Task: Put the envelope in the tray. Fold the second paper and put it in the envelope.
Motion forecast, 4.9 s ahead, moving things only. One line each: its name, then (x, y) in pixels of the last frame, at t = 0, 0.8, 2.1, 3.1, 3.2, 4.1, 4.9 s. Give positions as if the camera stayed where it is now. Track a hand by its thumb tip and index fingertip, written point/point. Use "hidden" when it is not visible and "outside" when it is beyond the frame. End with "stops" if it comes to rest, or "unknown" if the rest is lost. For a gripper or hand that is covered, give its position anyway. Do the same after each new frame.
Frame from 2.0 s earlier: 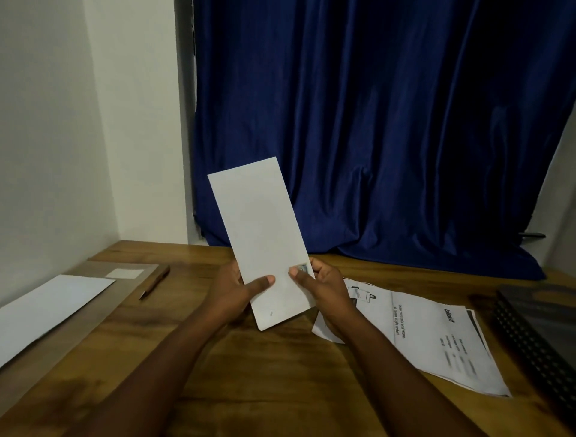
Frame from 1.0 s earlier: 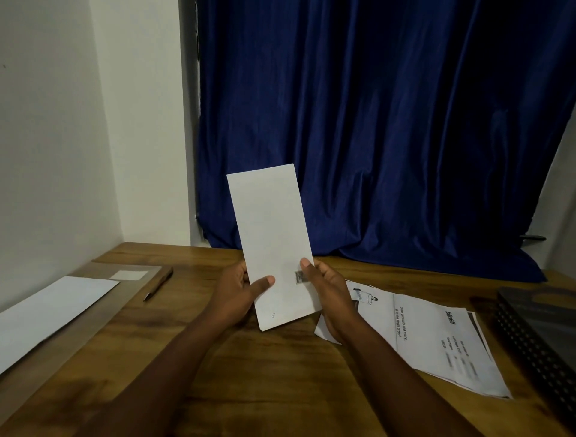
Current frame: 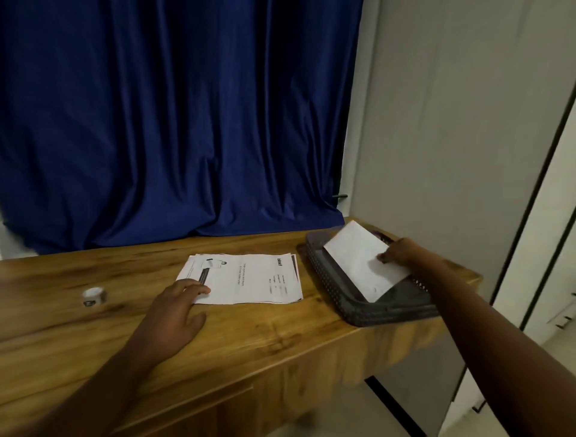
white envelope: (367, 260) (354, 280) stops
printed white paper sheet: (243, 278) (243, 278) (184, 337) (181, 329) (175, 330) (137, 343) (133, 351)
left hand: (206, 316)/(209, 292) (207, 311)/(205, 293) (139, 361)/(139, 326) (146, 360)/(141, 326) (146, 360)/(139, 326) (88, 342)/(85, 323) (130, 363)/(116, 332)
right hand: (377, 256)/(390, 251) (283, 252)/(281, 243) (227, 317)/(234, 295) (226, 280)/(223, 269) (208, 270)/(202, 266) (145, 374)/(151, 349) (139, 353)/(147, 322)

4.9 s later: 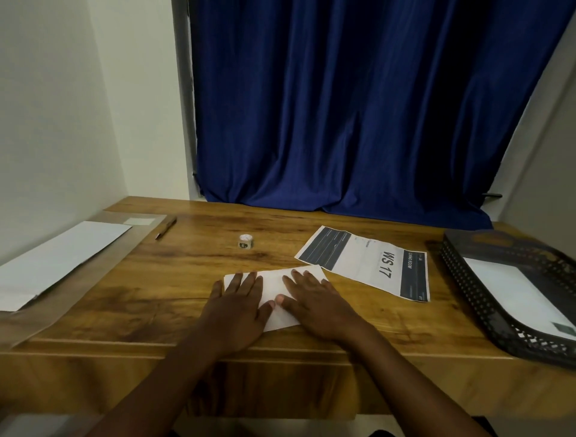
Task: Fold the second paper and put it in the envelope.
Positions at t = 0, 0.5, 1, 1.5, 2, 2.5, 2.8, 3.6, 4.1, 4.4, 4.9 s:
printed white paper sheet: (275, 293) (280, 297) (285, 319) (284, 306) (313, 306) (282, 306) (282, 316) (252, 287) (208, 301) (227, 286) (232, 285)
white envelope: (58, 260) (58, 260) (58, 260) (58, 260) (58, 260) (58, 260) (58, 260) (58, 260) (58, 260) (58, 260) (56, 240)
left hand: (272, 301)/(262, 274) (282, 325)/(277, 288) (247, 348)/(262, 315) (252, 304)/(248, 270) (275, 316)/(283, 279) (269, 327)/(254, 283) (269, 355)/(258, 296) (209, 259)/(210, 255) (149, 266)/(150, 271) (85, 263)/(63, 246) (48, 244)/(35, 261)
right hand: (279, 296)/(283, 273) (295, 315)/(295, 284) (323, 341)/(307, 318) (313, 306)/(321, 269) (270, 303)/(271, 277) (297, 321)/(308, 283) (298, 352)/(302, 298) (261, 285)/(260, 292) (207, 290)/(203, 290) (228, 279)/(217, 267) (225, 264)/(224, 262)

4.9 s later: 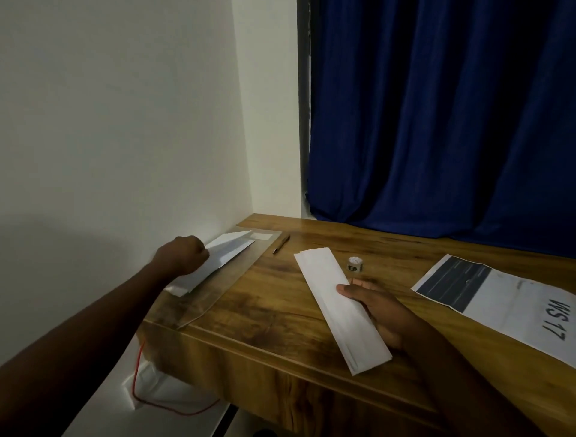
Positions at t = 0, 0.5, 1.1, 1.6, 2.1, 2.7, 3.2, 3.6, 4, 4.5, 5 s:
printed white paper sheet: (342, 310) (346, 310) (432, 270) (427, 263) (418, 231) (436, 235) (420, 257) (421, 265) (421, 268) (420, 271) (421, 251)
white envelope: (212, 252) (253, 179) (378, 185) (373, 206) (377, 220) (388, 227) (331, 218) (338, 215) (344, 214) (356, 219) (356, 218)
left hand: (203, 251)/(194, 263) (243, 200)/(244, 191) (381, 220)/(372, 203) (379, 202)/(385, 210) (389, 208)/(393, 220) (394, 210)/(386, 223) (332, 195)/(321, 226) (344, 197)/(324, 226) (355, 199)/(325, 221) (378, 213)/(326, 221) (368, 205)/(336, 222)
right hand: (336, 287)/(334, 285) (338, 285)/(340, 250) (432, 234)/(425, 233) (417, 242)/(416, 240) (413, 252)/(413, 239) (433, 246)/(436, 235) (420, 248)/(422, 234) (420, 251)/(421, 242) (421, 252)/(424, 245) (411, 260)/(429, 243) (420, 251)/(429, 250)

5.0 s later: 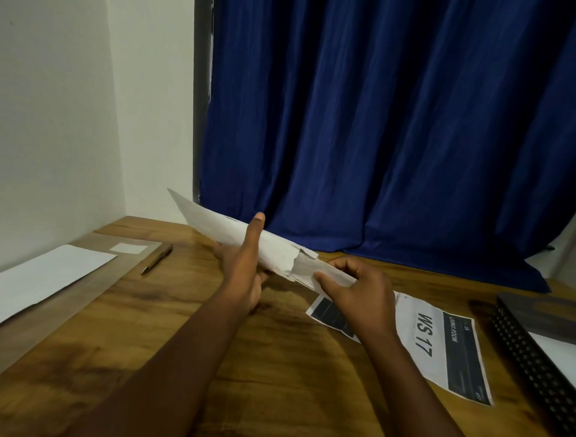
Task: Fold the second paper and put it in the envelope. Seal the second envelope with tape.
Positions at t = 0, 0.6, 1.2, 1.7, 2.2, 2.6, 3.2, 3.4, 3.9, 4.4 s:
printed white paper sheet: (317, 274) (305, 261) hidden hidden hidden hidden hidden hidden hidden hidden
white envelope: (243, 237) (246, 238) (273, 249) (283, 249) (306, 261) (376, 232) (304, 334) (309, 349) (307, 368) (302, 372)
left hand: (264, 217)/(228, 235) (256, 212)/(241, 235) (286, 228)/(266, 239) (286, 224)/(289, 236) (287, 222)/(339, 257) (269, 215)/(281, 228) (283, 255)/(285, 250) (290, 268)/(292, 257) (308, 275)/(307, 274) (304, 280)/(305, 269)
right hand: (316, 273)/(324, 272) (316, 268)/(319, 261) (313, 274)/(318, 273) (319, 266)/(325, 268) (310, 280)/(317, 248) (390, 238)/(389, 245) (309, 291)/(308, 287) (322, 272)/(324, 274) (324, 272)/(327, 276) (320, 284)/(324, 287)

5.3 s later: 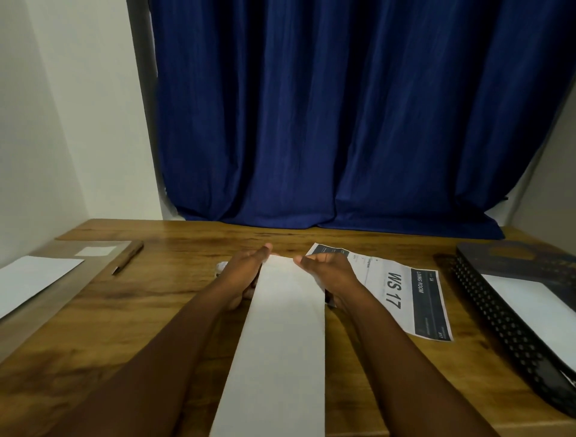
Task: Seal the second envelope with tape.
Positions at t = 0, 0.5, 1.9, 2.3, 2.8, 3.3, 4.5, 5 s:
white envelope: (281, 341) (273, 312) (192, 331) stops
small tape roll: hidden hidden (223, 270) (223, 267) (228, 247) (239, 252) (229, 247) (214, 265)
small printed piece of tape: hidden hidden hidden hidden hidden hidden (246, 249) (245, 262)
left hand: (270, 242)/(273, 258) (280, 297)/(276, 281) (226, 280)/(225, 244) (226, 277)/(235, 256) (241, 250)/(236, 241) (244, 269)/(245, 242) (241, 260)/(232, 245) (222, 270)/(214, 256)
right hand: (294, 254)/(300, 264) (318, 232)/(315, 241) (267, 284)/(265, 290) (270, 278)/(267, 286) (243, 242)/(234, 239) (249, 256)/(251, 249) (253, 247)/(251, 246) (248, 261)/(252, 256)

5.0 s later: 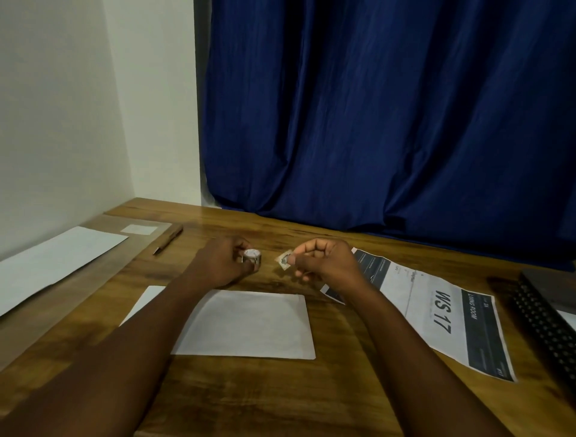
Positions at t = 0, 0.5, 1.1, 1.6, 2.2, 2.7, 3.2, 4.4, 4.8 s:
small printed piece of tape: (285, 259) (279, 295) (279, 302) (280, 303) (280, 302) (279, 303) hidden hidden (286, 288)
left hand: (258, 265)/(251, 248) (274, 282)/(257, 232) (276, 308)/(267, 238) (276, 310)/(263, 236) (275, 309)/(258, 239) (275, 309)/(256, 240) (274, 309)/(256, 240) (266, 264)/(270, 244) (279, 277)/(279, 263)
right hand: (288, 259)/(292, 255) (283, 287)/(278, 287) (275, 300)/(273, 294) (278, 297)/(283, 283) (270, 282)/(283, 281) (271, 290)/(281, 281) (272, 304)/(279, 283) (272, 310)/(274, 282) (289, 289)/(286, 269)

